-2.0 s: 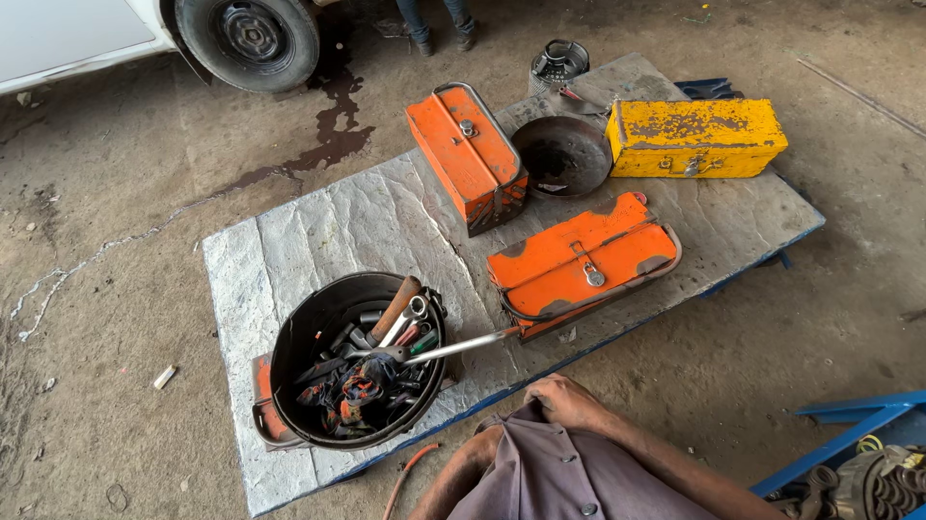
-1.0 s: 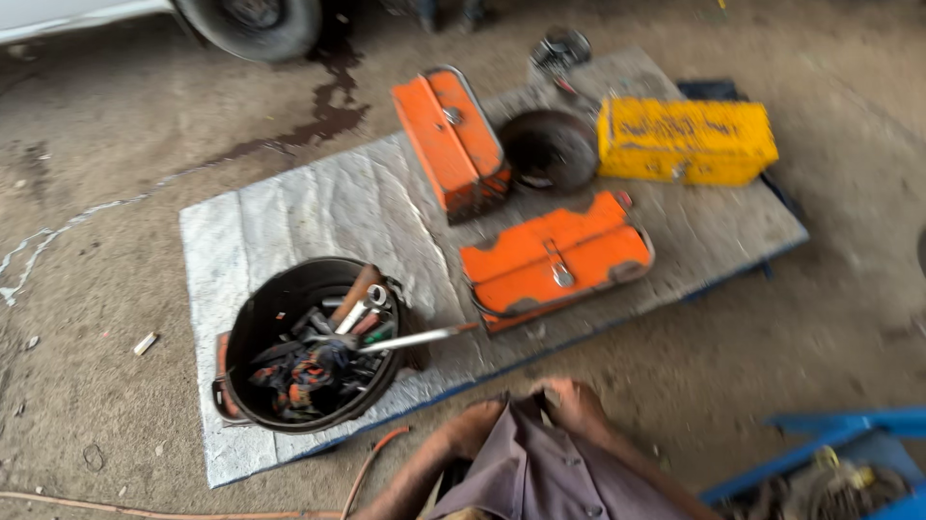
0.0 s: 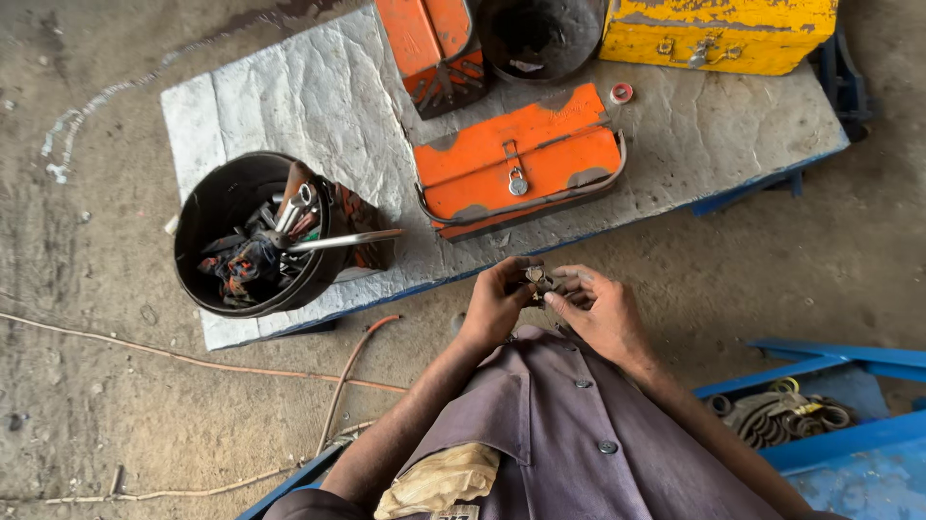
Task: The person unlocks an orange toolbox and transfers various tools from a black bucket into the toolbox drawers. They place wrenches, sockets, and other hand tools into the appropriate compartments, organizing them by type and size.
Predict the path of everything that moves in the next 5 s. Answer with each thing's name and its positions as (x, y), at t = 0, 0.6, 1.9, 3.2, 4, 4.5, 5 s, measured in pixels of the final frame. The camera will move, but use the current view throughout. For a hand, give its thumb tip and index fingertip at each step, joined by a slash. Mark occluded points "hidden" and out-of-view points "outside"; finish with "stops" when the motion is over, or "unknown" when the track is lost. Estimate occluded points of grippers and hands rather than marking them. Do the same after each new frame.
orange cantilever toolbox: (518, 165) (518, 165) (480, 195) (515, 209) stops
silver padlock: (518, 183) (518, 183) (518, 183) (492, 201) stops
bunch of keys: (537, 282) (562, 282) (517, 251) (524, 213) (521, 209) (516, 212) hidden
left hand: (534, 283)/(539, 263) (555, 285)/(553, 269) (466, 249)/(462, 231) (508, 225)/(499, 207) stops
right hand: (552, 298)/(555, 275) (579, 292)/(575, 282) (516, 253)/(518, 256) (515, 214)/(521, 211) (515, 208)/(521, 215) (510, 214)/(516, 218) (522, 220)/(513, 211)

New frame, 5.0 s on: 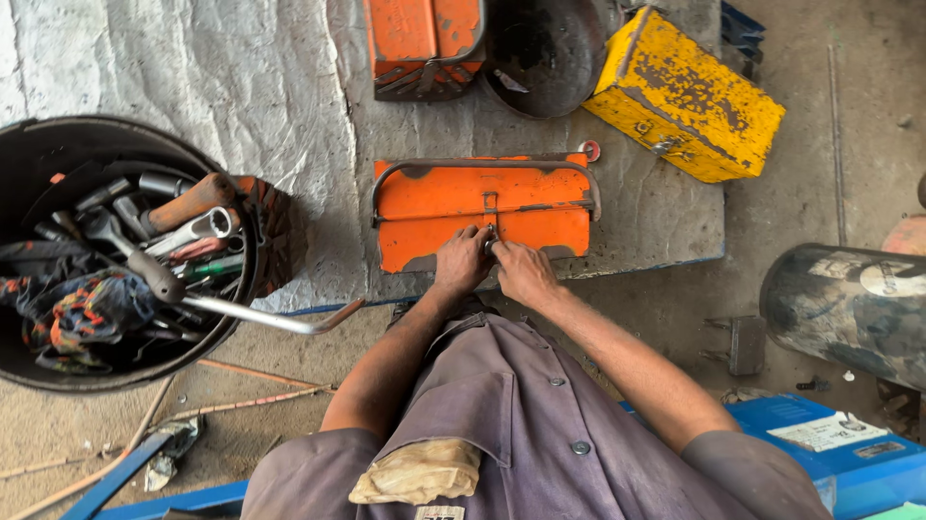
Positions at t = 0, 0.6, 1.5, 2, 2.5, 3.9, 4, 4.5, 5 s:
left hand: (491, 259)/(487, 232) (489, 256)/(491, 235) (493, 257)/(497, 231) (494, 258)/(496, 240) (493, 253)/(500, 243) (505, 273)/(505, 235) (503, 273)/(503, 234) (495, 256)/(484, 255) (482, 259)/(487, 251)
right hand: (506, 266)/(500, 250) (499, 259)/(505, 246) (505, 263)/(502, 241) (501, 261)/(500, 254) (497, 258)/(506, 262) (503, 251)/(500, 267) (504, 252)/(499, 268) (497, 258)/(493, 271) (484, 264)/(473, 269)

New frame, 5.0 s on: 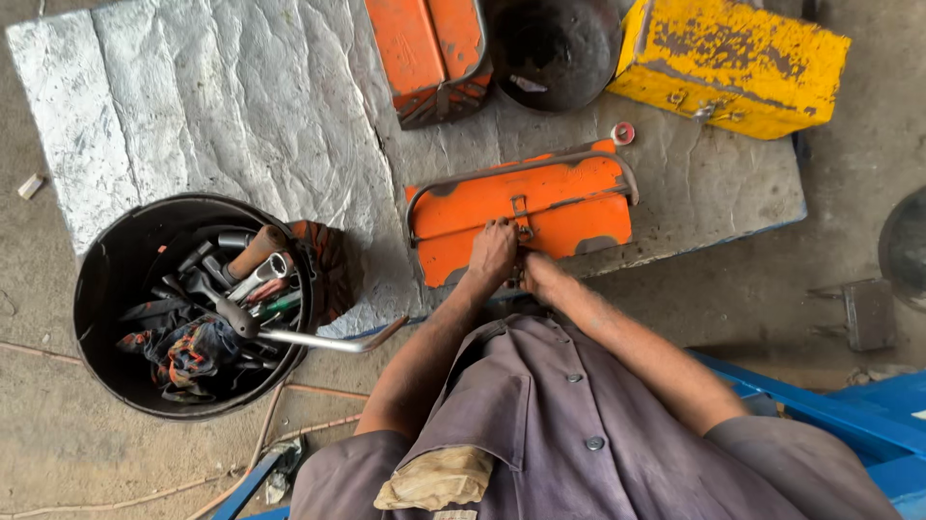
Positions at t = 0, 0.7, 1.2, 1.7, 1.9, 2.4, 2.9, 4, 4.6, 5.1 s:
orange cantilever toolbox: (519, 212) (519, 212) (519, 212) (519, 212) (517, 234) (543, 209) (531, 244) (480, 212) (484, 206) (478, 222)
silver padlock: hidden (566, 247) (630, 252) hidden hidden hidden hidden hidden hidden hidden
left hand: (510, 245)/(513, 236) (503, 231)/(499, 238) (484, 236)/(489, 235) (488, 236)/(494, 233) (494, 236)/(501, 229) (550, 225)/(498, 195) (541, 285)/(493, 252) (372, 164)/(375, 173) (370, 151)/(367, 147) (395, 253)/(361, 238)
right hand: (514, 249)/(505, 256) (552, 266)/(544, 271) (624, 257)/(621, 269) (632, 197)/(628, 199) (615, 191)/(611, 187) (650, 214)/(648, 204) (578, 194)/(583, 152) (527, 116)/(528, 120) (541, 103)/(542, 79) (541, 222)/(541, 187)

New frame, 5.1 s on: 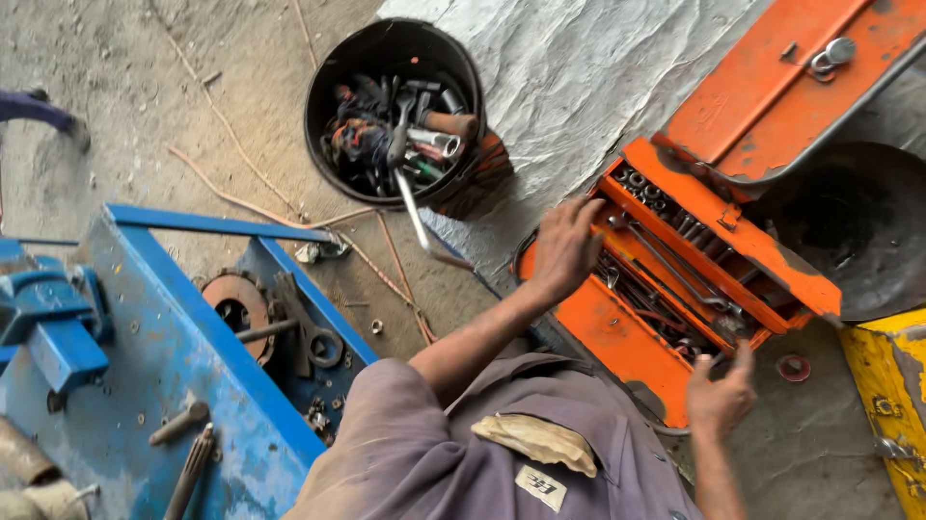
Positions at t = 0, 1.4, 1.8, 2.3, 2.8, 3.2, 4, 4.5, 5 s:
orange cantilever toolbox: (673, 282) (673, 282) (673, 282) (673, 282) (706, 305) (750, 307) (760, 301) (756, 280) (756, 280)
wide chrome socket: (451, 101) hidden hidden hidden (792, 385) (857, 334) (850, 316) (857, 309) (855, 292)
left hand: (598, 232)/(596, 197) (486, 106)/(483, 100) (498, 117)/(500, 106) (647, 289)/(655, 271) (736, 225)/(734, 229) (803, 190)/(793, 191) (799, 193)/(789, 195) (721, 234)/(725, 241) (661, 242)/(673, 247)
right hand: (708, 351)/(749, 335) (628, 374)/(667, 364) (610, 331)/(626, 323) (632, 303)/(648, 290) (805, 377)/(808, 378) (881, 329)/(877, 335) (845, 309)/(865, 318) (843, 308)/(867, 322) (834, 293)/(873, 288)

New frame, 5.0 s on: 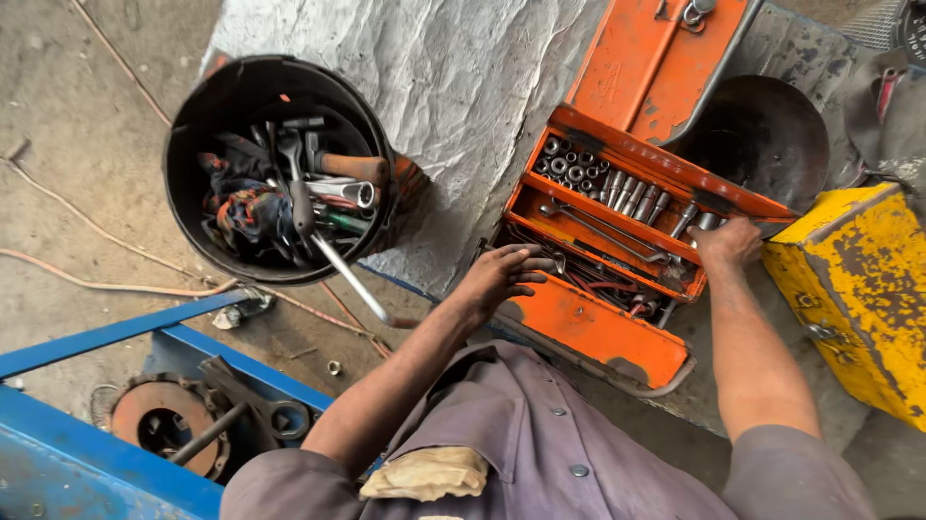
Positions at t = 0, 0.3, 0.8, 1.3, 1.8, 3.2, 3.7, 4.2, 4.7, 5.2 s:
wide chrome socket: (705, 225) (709, 220) (715, 215) (727, 229) (739, 244) stops
deep chrome socket: hidden hidden hidden (730, 211) (640, 173) (625, 177) (628, 179) (630, 184) (628, 200) (628, 200)
left hand: (522, 250)/(538, 247) (501, 269)/(517, 266) (499, 281)/(514, 279) (496, 284)/(510, 280) (494, 281)/(510, 278) (485, 281)/(501, 277) (482, 283)/(498, 278) (484, 284)/(500, 281) (499, 286)/(516, 281) (338, 231)/(318, 207)
right hand: (691, 229)/(718, 216) (693, 228)/(730, 216) (696, 223)/(724, 222) (714, 217)/(729, 220) (633, 183)/(647, 177) (617, 195)/(624, 183) (627, 184)/(628, 169) (632, 186)/(648, 180) (638, 189)/(652, 182) (584, 246)/(592, 233)

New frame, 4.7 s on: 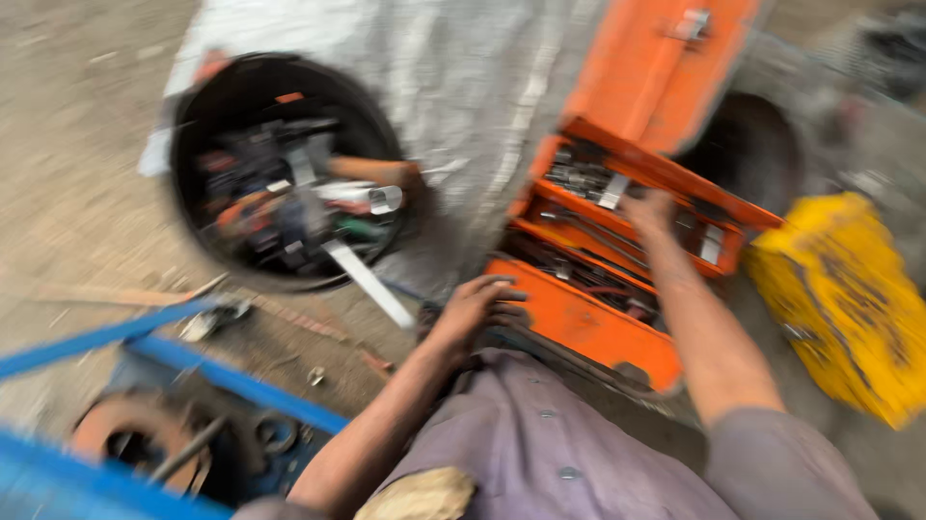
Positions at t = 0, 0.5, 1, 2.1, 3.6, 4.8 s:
wide chrome socket: (712, 244) (712, 244) (712, 244) (712, 244) (712, 244) (693, 259)
slim steel socket: (307, 119) (307, 119) hidden (546, 297) (672, 248) (676, 260)
left hand: (506, 284)/(519, 281) (349, 222)/(327, 196) (322, 152)/(328, 145) (550, 314)/(552, 285) (606, 334)/(590, 310) (576, 328)/(559, 306)
right hand: (623, 198)/(634, 192) (581, 249)/(587, 237) (516, 335)/(522, 318) (550, 312)/(560, 290) (663, 257)/(673, 265) (678, 267)/(689, 272)

